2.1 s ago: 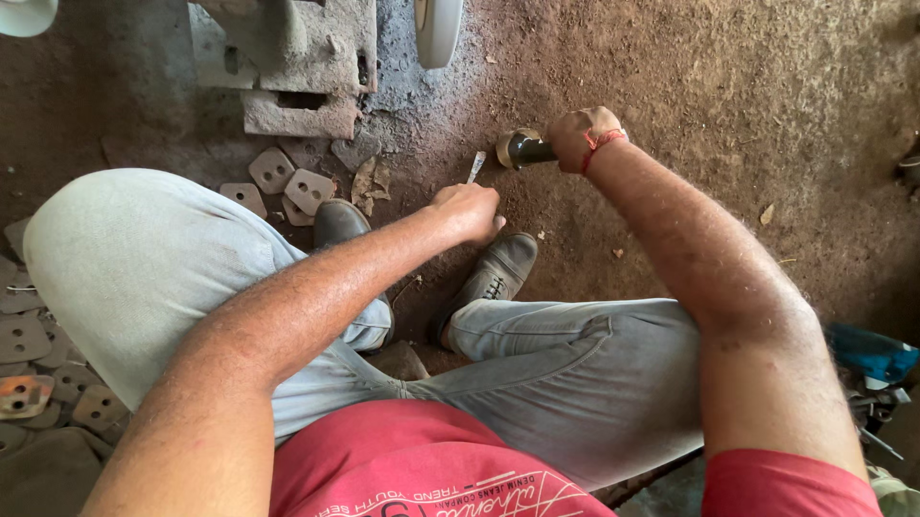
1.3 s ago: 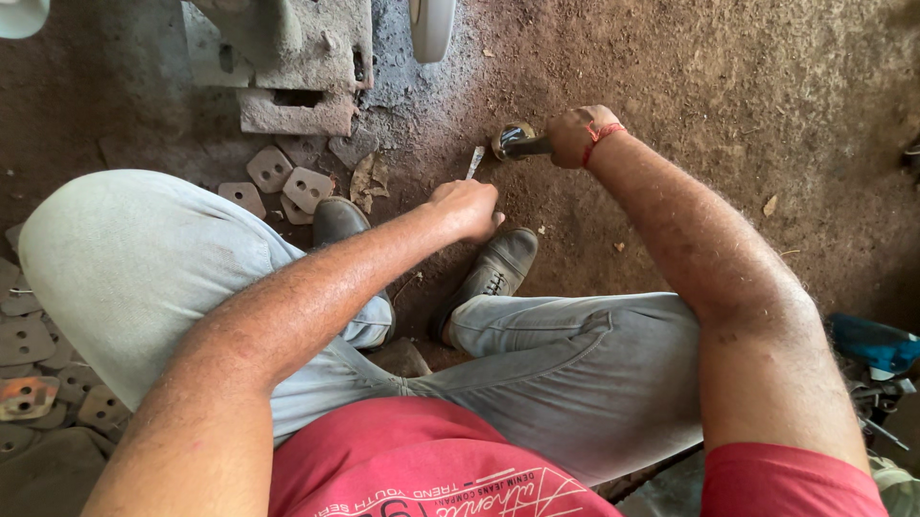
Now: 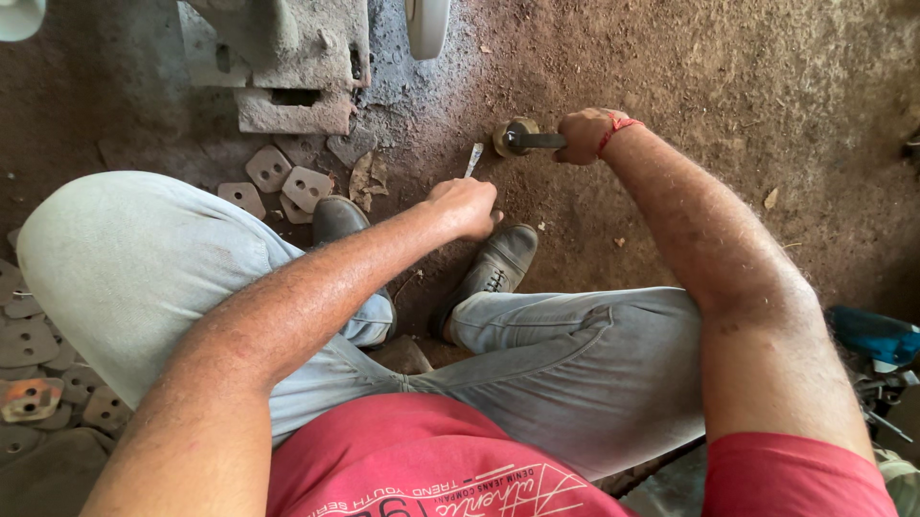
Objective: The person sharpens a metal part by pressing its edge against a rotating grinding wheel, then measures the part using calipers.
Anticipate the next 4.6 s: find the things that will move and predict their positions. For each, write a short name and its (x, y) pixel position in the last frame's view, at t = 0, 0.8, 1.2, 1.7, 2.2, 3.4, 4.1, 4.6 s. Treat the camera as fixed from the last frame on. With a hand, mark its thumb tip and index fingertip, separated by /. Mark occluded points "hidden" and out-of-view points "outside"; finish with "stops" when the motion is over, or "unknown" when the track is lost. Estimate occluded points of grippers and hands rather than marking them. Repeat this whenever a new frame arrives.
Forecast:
dark metal tool holder with cutting bit: (535, 141) (590, 126) (543, 138) (511, 187) (508, 194) (513, 194) (512, 214) (521, 183)
left hand: (500, 221)/(477, 214) (581, 168)/(572, 189) (534, 111)/(559, 127) (505, 145)/(528, 175) (532, 181)/(518, 175) (496, 142)/(537, 182) (487, 149)/(533, 219) (510, 140)/(541, 177)
right hand: (553, 161)/(567, 149) (612, 171)/(637, 173) (571, 204)/(588, 184) (532, 181)/(542, 158) (529, 170)/(518, 161) (553, 172)/(559, 184) (562, 201)/(552, 193) (575, 171)/(553, 156)

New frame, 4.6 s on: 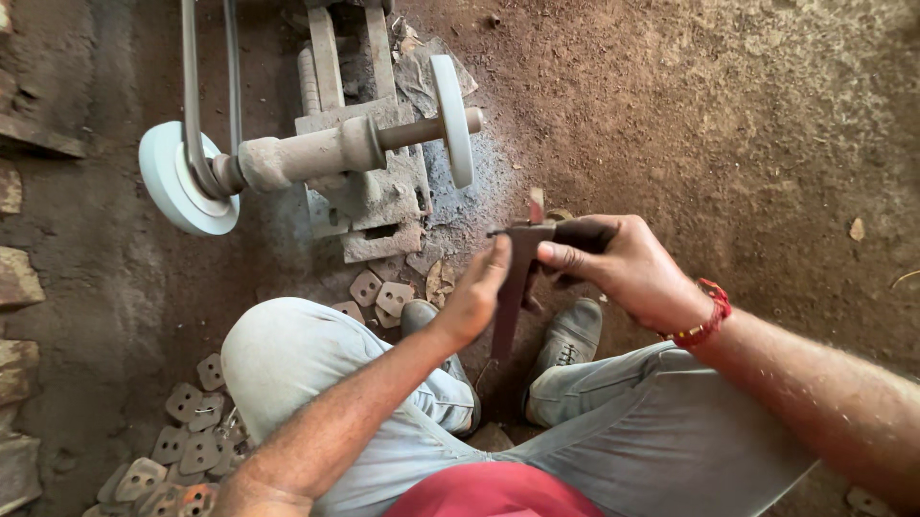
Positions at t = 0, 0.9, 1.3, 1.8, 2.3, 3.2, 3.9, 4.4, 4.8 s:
dark metal tool holder with cutting bit: (517, 267) (484, 237) (466, 205) (462, 204) (457, 194) stops
left hand: (500, 240)/(539, 258) (495, 244)/(467, 254) (467, 224)/(448, 219) (471, 217)/(447, 211) (463, 208)/(443, 205) (467, 206)/(446, 209) (464, 206)/(444, 206) (468, 206)/(447, 206) (469, 203)/(454, 206)
right hand: (549, 253)/(539, 243) (511, 225)/(495, 234) (488, 201)/(475, 206) (477, 201)/(462, 205) (476, 193)/(463, 193) (475, 191)/(462, 196) (472, 190)/(461, 195) (472, 190)/(461, 196) (474, 186)/(471, 196)

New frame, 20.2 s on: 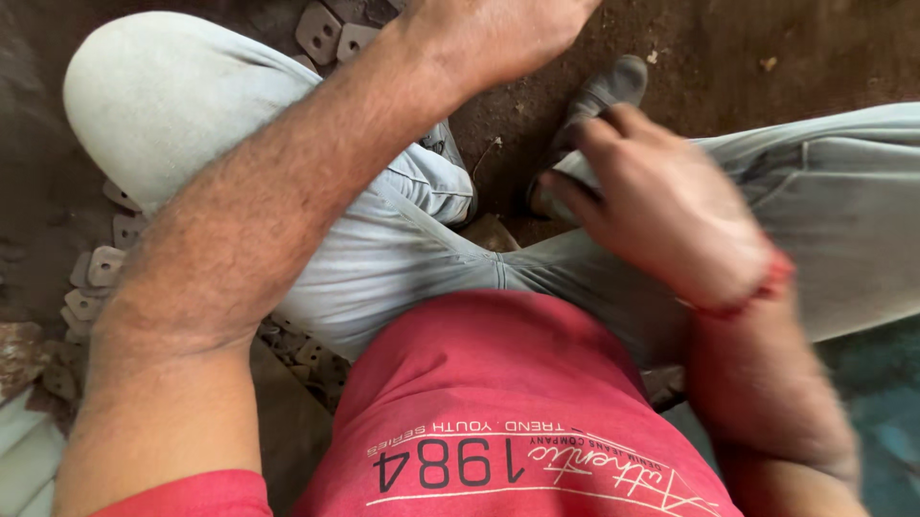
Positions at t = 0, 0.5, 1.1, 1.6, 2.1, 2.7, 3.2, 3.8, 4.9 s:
right hand: (554, 183)/(596, 151) (603, 133)/(637, 91) outside outside outside outside outside outside outside

